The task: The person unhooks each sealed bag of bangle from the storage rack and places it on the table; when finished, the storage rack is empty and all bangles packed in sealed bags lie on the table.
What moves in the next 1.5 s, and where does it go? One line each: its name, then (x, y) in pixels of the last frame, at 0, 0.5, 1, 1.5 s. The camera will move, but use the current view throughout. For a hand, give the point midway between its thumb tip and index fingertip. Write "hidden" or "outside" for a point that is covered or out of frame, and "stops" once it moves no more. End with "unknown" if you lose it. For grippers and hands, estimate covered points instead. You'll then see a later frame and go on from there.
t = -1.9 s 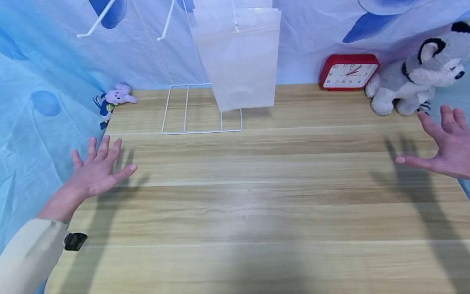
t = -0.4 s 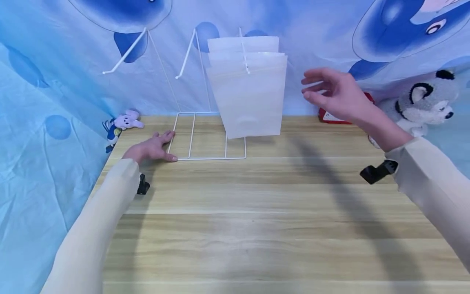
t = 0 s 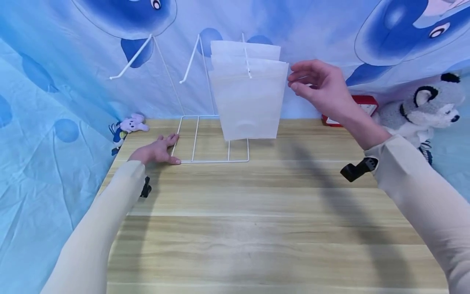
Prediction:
right hand: (288, 76) (283, 71) (269, 68) (264, 66)

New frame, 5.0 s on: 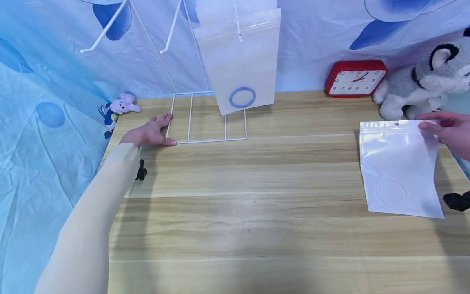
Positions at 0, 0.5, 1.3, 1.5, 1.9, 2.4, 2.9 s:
right hand: (418, 117) (415, 121) (410, 122) (410, 123) (399, 115) (320, 68) unknown

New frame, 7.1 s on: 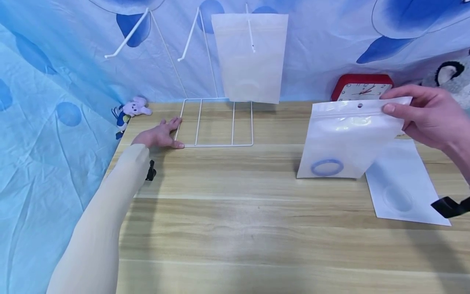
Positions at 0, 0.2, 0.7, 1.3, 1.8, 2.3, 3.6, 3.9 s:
sealed bag with blue bangle: (347, 139) (346, 138) (334, 134) (331, 140) (331, 142) stops
right hand: (378, 103) (376, 100) (353, 91) (343, 100) (341, 102) (343, 105) (305, 63) unknown

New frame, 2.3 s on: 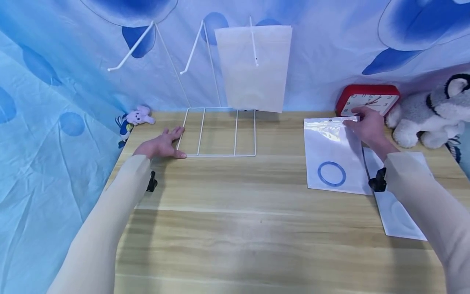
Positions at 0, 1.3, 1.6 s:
right hand: (348, 115) (308, 73) unknown

